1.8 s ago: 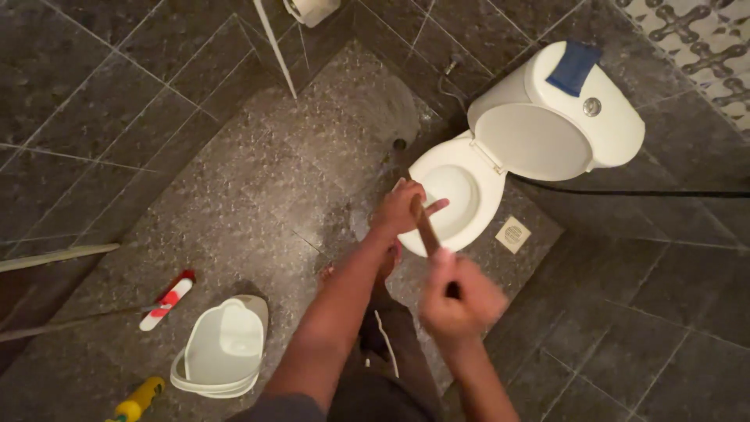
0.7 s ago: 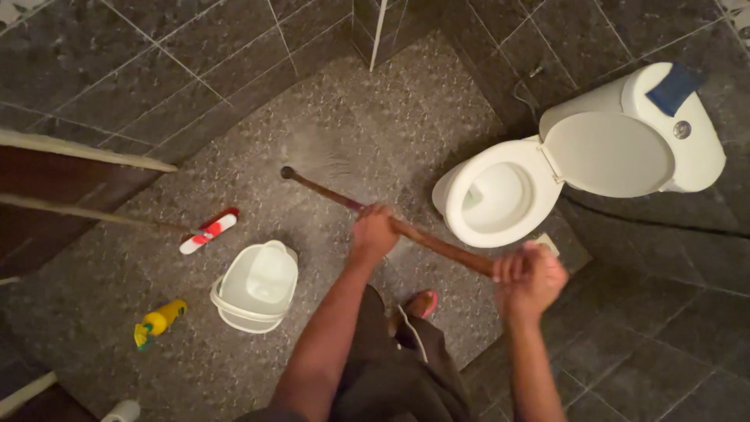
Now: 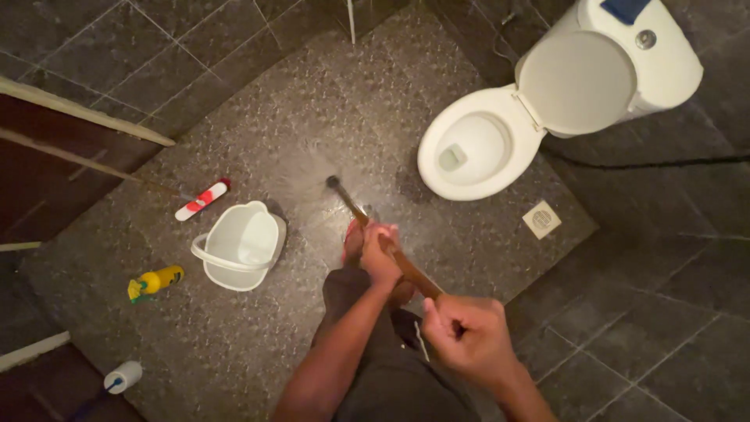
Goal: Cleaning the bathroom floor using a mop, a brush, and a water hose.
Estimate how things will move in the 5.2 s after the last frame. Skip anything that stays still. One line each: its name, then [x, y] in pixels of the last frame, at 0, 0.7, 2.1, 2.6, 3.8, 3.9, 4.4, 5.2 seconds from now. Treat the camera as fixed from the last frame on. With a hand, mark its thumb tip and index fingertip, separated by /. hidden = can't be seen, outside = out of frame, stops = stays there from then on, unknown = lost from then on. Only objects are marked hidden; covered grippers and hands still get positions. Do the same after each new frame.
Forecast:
string mop with wooden handle: [377, 238] [443, 243] [429, 265] [482, 291] [242, 373] [256, 357] [420, 244] [581, 288]
left hand: [391, 228]/[388, 235] [461, 235]/[450, 238] [443, 245]/[436, 256] [519, 294]/[506, 296] [283, 344]/[278, 354] [295, 329]/[293, 338] [442, 229]/[431, 234] [604, 291]/[577, 293]
right hand: [426, 307]/[453, 332] [529, 304]/[520, 335] [502, 319]/[527, 360] [724, 352]/[700, 358] [264, 335]/[282, 341] [271, 325]/[294, 337] [462, 324]/[479, 351] outside

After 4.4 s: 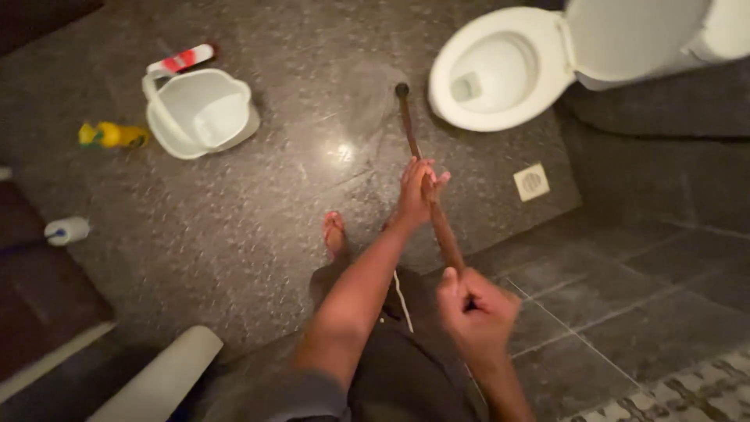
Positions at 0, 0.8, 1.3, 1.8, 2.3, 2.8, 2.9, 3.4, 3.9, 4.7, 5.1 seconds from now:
string mop with wooden handle: [424, 182] [568, 272] [382, 250] [291, 280] [277, 216] [394, 177] [384, 186] [329, 240] [331, 215] [396, 175] [340, 249]
left hand: [446, 177]/[432, 179] [582, 282]/[555, 278] [402, 248]/[391, 248] [318, 262]/[310, 266] [319, 174]/[319, 192] [422, 156]/[416, 174] [420, 170]/[414, 176] [362, 222]/[355, 224] [363, 179]/[369, 196] [436, 154]/[429, 162] [376, 219]/[360, 219]
right hand: [453, 274]/[463, 305] outside [515, 241]/[518, 259] [305, 229]/[328, 228] [283, 164]/[294, 202] [607, 91]/[619, 122] [573, 80]/[563, 107] [386, 166]/[397, 185] [309, 141]/[333, 158] [553, 124]/[548, 130] [427, 166]/[435, 186]

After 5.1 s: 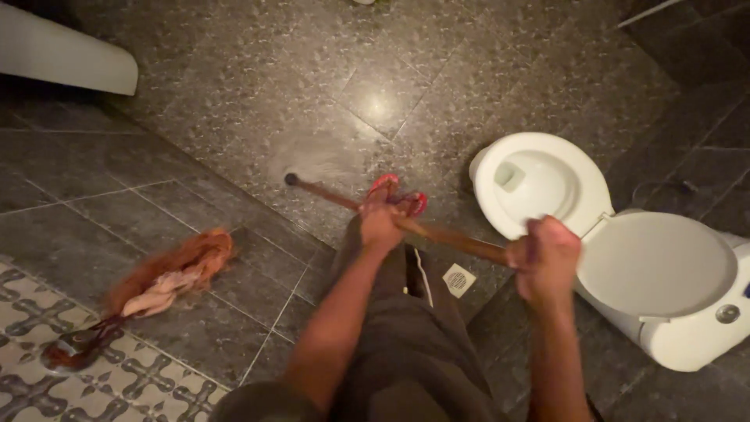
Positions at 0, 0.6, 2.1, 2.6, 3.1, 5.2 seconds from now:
string mop with wooden handle: [381, 217] [464, 211] outside outside outside outside
left hand: [413, 210]/[397, 199] [480, 191]/[463, 203] outside outside [591, 398]/[580, 390] outside
right hand: [549, 218]/[543, 239] [633, 234]/[641, 289] outside outside outside outside

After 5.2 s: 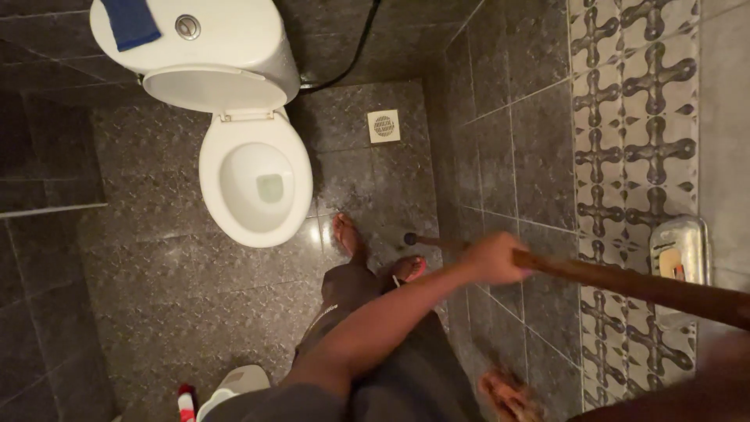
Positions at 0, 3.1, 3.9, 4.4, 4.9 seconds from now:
string mop with wooden handle: [498, 254] [361, 259] [348, 262] [353, 252] [354, 267]
black hose with spray nozzle: [357, 53] hidden [347, 229] [385, 202] [383, 219]
left hand: [534, 274]/[522, 269] [365, 272]/[354, 277] [367, 238]/[363, 248] [364, 248]/[360, 242] [362, 250]/[358, 256]

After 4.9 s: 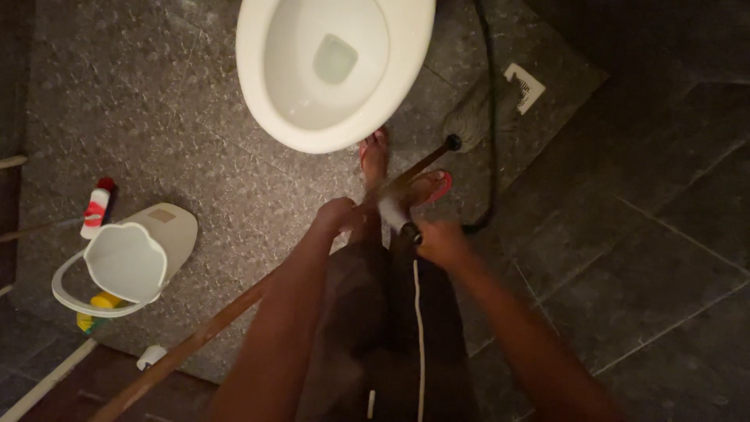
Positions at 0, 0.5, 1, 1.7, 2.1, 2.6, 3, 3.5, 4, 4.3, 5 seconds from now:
string mop with wooden handle: [337, 229] [265, 243] [210, 262] [240, 255] [333, 226] [331, 222] [322, 253] [317, 258] [316, 248] [335, 230] [322, 224]
black hose with spray nozzle: [422, 236] [329, 274] [239, 311] [240, 294] [411, 232] [493, 211] [507, 211] [492, 210] [479, 210] [474, 215] [422, 250]
left hand: [360, 217]/[350, 216] [285, 245]/[280, 241] [198, 278]/[183, 268] [243, 259]/[236, 258] [362, 209]/[357, 201] [365, 202]/[357, 197] [348, 247]/[334, 254] [332, 250]/[321, 254] [338, 240]/[322, 242] [358, 230]/[337, 221] [355, 213]/[337, 199]
right hand: [420, 246]/[421, 228] [327, 284]/[321, 268] [241, 314]/[239, 306] [239, 297]/[238, 290] [405, 242]/[414, 233] [482, 223]/[495, 216] [501, 212]/[514, 213] [487, 216]/[496, 208] [471, 220]/[481, 212] [468, 225]/[478, 214] [417, 257]/[420, 242]

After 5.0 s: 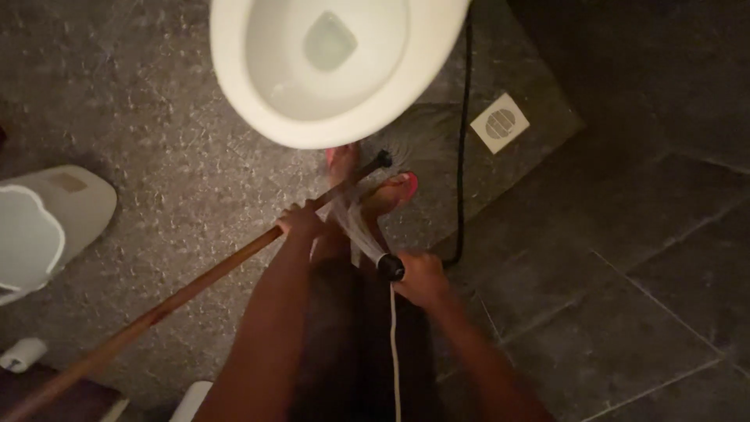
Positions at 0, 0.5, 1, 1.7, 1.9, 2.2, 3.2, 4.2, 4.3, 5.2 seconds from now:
string mop with wooden handle: [287, 227] [273, 260] [248, 270] stops
black hose with spray nozzle: [398, 270] [301, 278] [221, 290] [180, 276] [176, 275] [197, 267] [189, 295] [202, 299] [210, 309] [243, 304]
white plastic bucket: [41, 229] [41, 229] [41, 229] [123, 237] [126, 233] [97, 234] [199, 221] [214, 241] [214, 227] [216, 228]
left hand: [323, 222]/[305, 204] [285, 256]/[280, 249] [132, 240]/[90, 238] [200, 230]/[196, 228] [184, 226]/[181, 219] [123, 239]/[107, 225] [186, 238]/[168, 234] [196, 293]/[186, 285] [201, 285]/[192, 278] [215, 284]/[203, 278]
right hand: [392, 277]/[397, 262] [298, 289]/[298, 278] [217, 299]/[214, 282] [173, 283]/[169, 264] [171, 282]/[167, 266] [188, 278]/[194, 269] [188, 298]/[184, 285] [197, 306]/[197, 292] [210, 314]/[211, 302] [240, 310]/[239, 298]

